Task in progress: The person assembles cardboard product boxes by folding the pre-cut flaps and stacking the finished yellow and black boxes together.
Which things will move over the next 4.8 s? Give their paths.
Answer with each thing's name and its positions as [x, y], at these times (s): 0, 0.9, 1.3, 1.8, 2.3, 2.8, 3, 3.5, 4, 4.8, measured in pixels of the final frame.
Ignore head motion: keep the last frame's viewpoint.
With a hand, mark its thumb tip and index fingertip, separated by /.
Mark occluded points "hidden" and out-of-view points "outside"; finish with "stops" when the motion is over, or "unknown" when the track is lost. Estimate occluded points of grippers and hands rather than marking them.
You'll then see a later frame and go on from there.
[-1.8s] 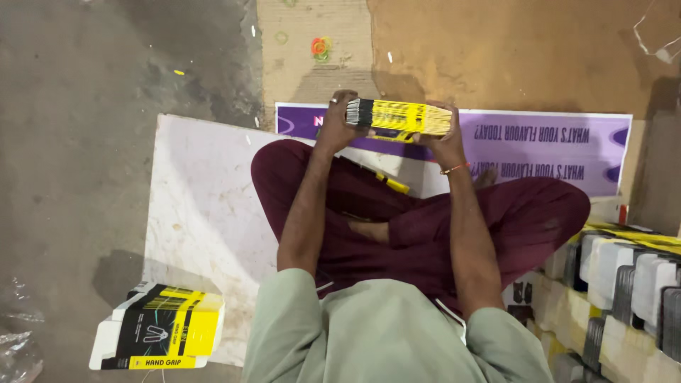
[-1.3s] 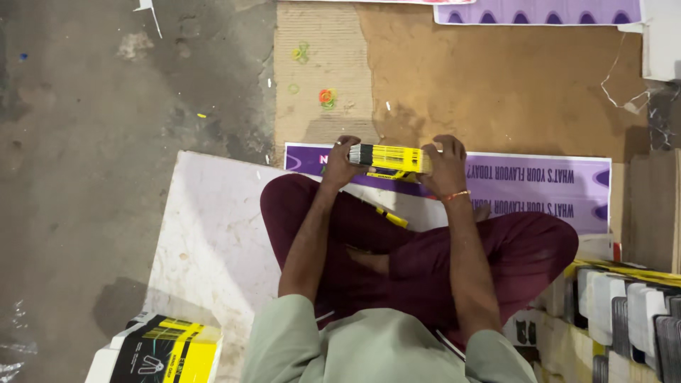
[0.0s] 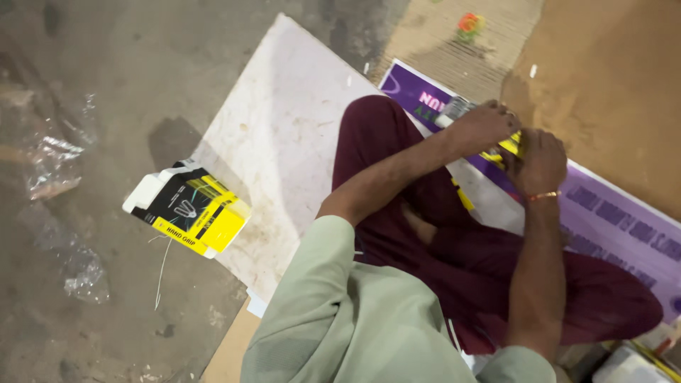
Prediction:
stack of flat yellow and black boxes: [492, 136] [502, 141] [503, 141] [495, 140] [524, 97] [346, 96] [343, 126] [361, 115] [371, 103] [416, 118]
stack of flat yellow and black boxes: [462, 197] [462, 197] [462, 197] [462, 197] [462, 197] [471, 174] [475, 176] [478, 182] [473, 164] [490, 156]
left hand: [496, 140]/[512, 124] [491, 152]/[516, 117] [486, 143]/[503, 114] [482, 143]/[500, 112] [492, 92]/[512, 71] [327, 115]/[312, 96] [328, 141]/[319, 129] [351, 135]/[350, 126] [354, 134]/[356, 129] [360, 150]/[366, 154]
right hand: [500, 149]/[520, 135] [509, 157]/[529, 139] [507, 156]/[528, 138] [504, 157]/[523, 138] [527, 150]/[567, 132] [470, 175]/[469, 166] [472, 175]/[470, 166] [470, 170]/[468, 159] [485, 175]/[490, 163] [511, 165]/[509, 160]

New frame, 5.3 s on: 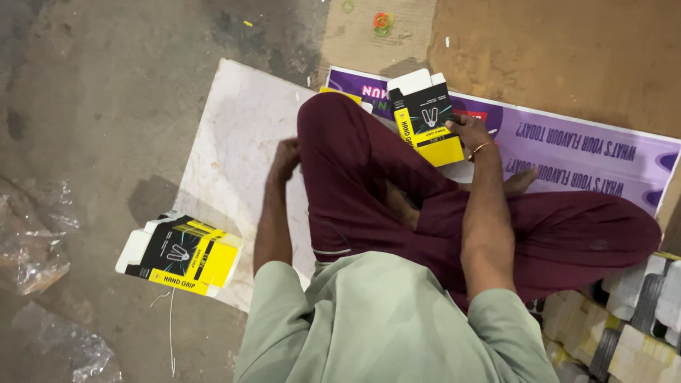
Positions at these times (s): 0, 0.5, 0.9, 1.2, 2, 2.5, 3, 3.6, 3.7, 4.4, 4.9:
stack of flat yellow and black boxes: [340, 97] [294, 159] [291, 155] hidden hidden hidden hidden hidden hidden hidden hidden
stack of flat yellow and black boxes: [426, 119] [426, 118] [428, 122] [430, 124] [443, 110] [439, 109] [450, 106] stops
left hand: [310, 146]/[313, 147] [327, 145]/[330, 136] [323, 143]/[326, 135] [329, 112]/[331, 101] [370, 142]/[370, 127] [431, 101]/[424, 84] [446, 125]/[442, 82] [451, 121]/[443, 80] [451, 119]/[444, 75] [453, 125]/[448, 75] [449, 121]/[448, 69]
right hand: [447, 123]/[445, 119] [446, 122]/[445, 120] [448, 126]/[447, 123] [450, 126]/[447, 124] [458, 121]/[457, 116] [442, 118]/[460, 112] [444, 113]/[458, 107] stops

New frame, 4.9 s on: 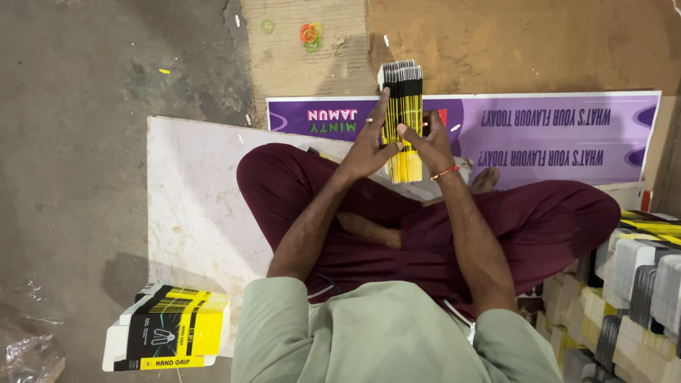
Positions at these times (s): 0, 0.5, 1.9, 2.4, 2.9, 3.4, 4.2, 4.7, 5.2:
stack of flat yellow and black boxes: [401, 121] [396, 121] [393, 121] [393, 122] [393, 121] [394, 121] [394, 124] [386, 119] [420, 122]
left hand: [402, 144]/[385, 90] [411, 149]/[383, 99] [416, 149]/[389, 97] [413, 149]/[388, 98] [412, 149]/[390, 97] [409, 148]/[386, 96] [412, 141]/[380, 88] [391, 124]/[369, 93] [389, 116]/[382, 85]
right hand: [401, 126]/[414, 116] [400, 126]/[413, 117] [404, 127]/[410, 120] [405, 127]/[410, 120] [405, 125]/[411, 119] [407, 125]/[412, 119] [399, 128]/[407, 123] [408, 138]/[400, 124] [438, 123]/[432, 112]

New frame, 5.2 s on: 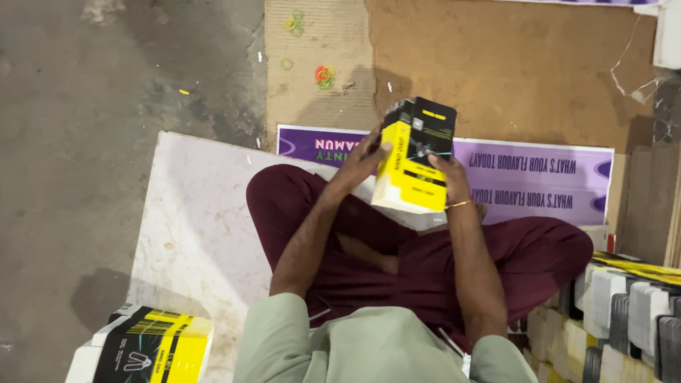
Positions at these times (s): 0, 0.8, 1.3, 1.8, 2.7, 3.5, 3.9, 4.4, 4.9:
stack of flat yellow and black boxes: [416, 155] [393, 144] [392, 149] [377, 129] [424, 146] [385, 130] [385, 139] [395, 141] [396, 141]
left hand: [390, 147]/[385, 119] [380, 136]/[385, 139] [382, 135]/[382, 131] [390, 136]/[382, 112] [407, 156]/[401, 130] [386, 142]/[364, 115] [383, 138]/[370, 112] [388, 141]/[388, 111] [385, 141]/[393, 117]
right hand: [432, 158]/[426, 148] [411, 165]/[416, 153] [405, 170]/[410, 158] [429, 179]/[441, 158] [418, 159]/[420, 147] [406, 138]/[427, 123] [410, 144]/[432, 145] [422, 148]/[447, 152] [423, 157]/[453, 145]

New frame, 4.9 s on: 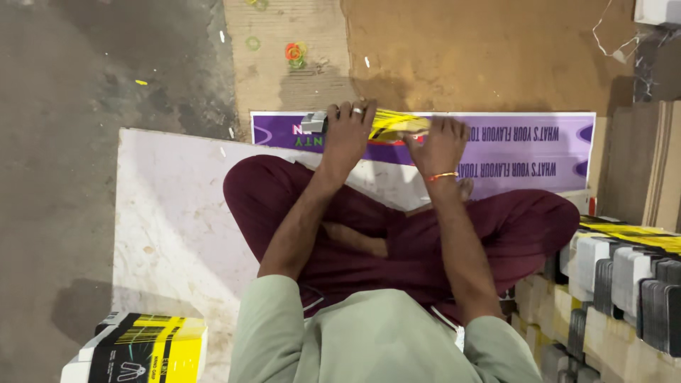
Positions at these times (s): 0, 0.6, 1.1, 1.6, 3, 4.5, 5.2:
stack of flat yellow and black boxes: [375, 123] [377, 127] [399, 121] [397, 133] [402, 125] [401, 132] [382, 122]
left hand: [364, 124]/[370, 98] [368, 129]/[375, 110] [375, 135]/[372, 111] [388, 150]/[381, 122] [383, 143]/[378, 104] [398, 150]/[377, 126] [377, 129]/[357, 116]
right hand: [404, 137]/[434, 123] [402, 142]/[406, 114] [415, 137]/[465, 92] [398, 140]/[405, 114] [384, 146]/[390, 121] [443, 114]/[417, 110] [412, 102]/[398, 103]

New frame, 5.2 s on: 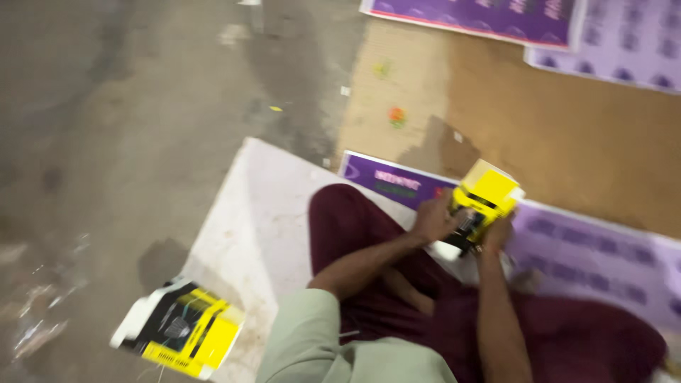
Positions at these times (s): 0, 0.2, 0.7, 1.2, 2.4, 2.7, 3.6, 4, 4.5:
stack of flat yellow and black boxes: [476, 211] [466, 200] [460, 193] [466, 194] [440, 194] [440, 193] [465, 212] stops
left hand: [472, 213]/[455, 197] [462, 198]/[447, 187] [455, 186]/[445, 181] [459, 185]/[451, 181] [449, 198]/[452, 182] [441, 196]/[440, 175] [466, 201]/[451, 196] [465, 202]/[449, 197] [466, 203]/[448, 201]
right hand: [510, 203]/[495, 202] [505, 197]/[482, 209] [492, 186]/[478, 200] [496, 188]/[485, 200] [481, 212]/[497, 202] [472, 214]/[481, 203] [466, 233]/[463, 235] [461, 235]/[460, 237] [462, 236]/[460, 238]

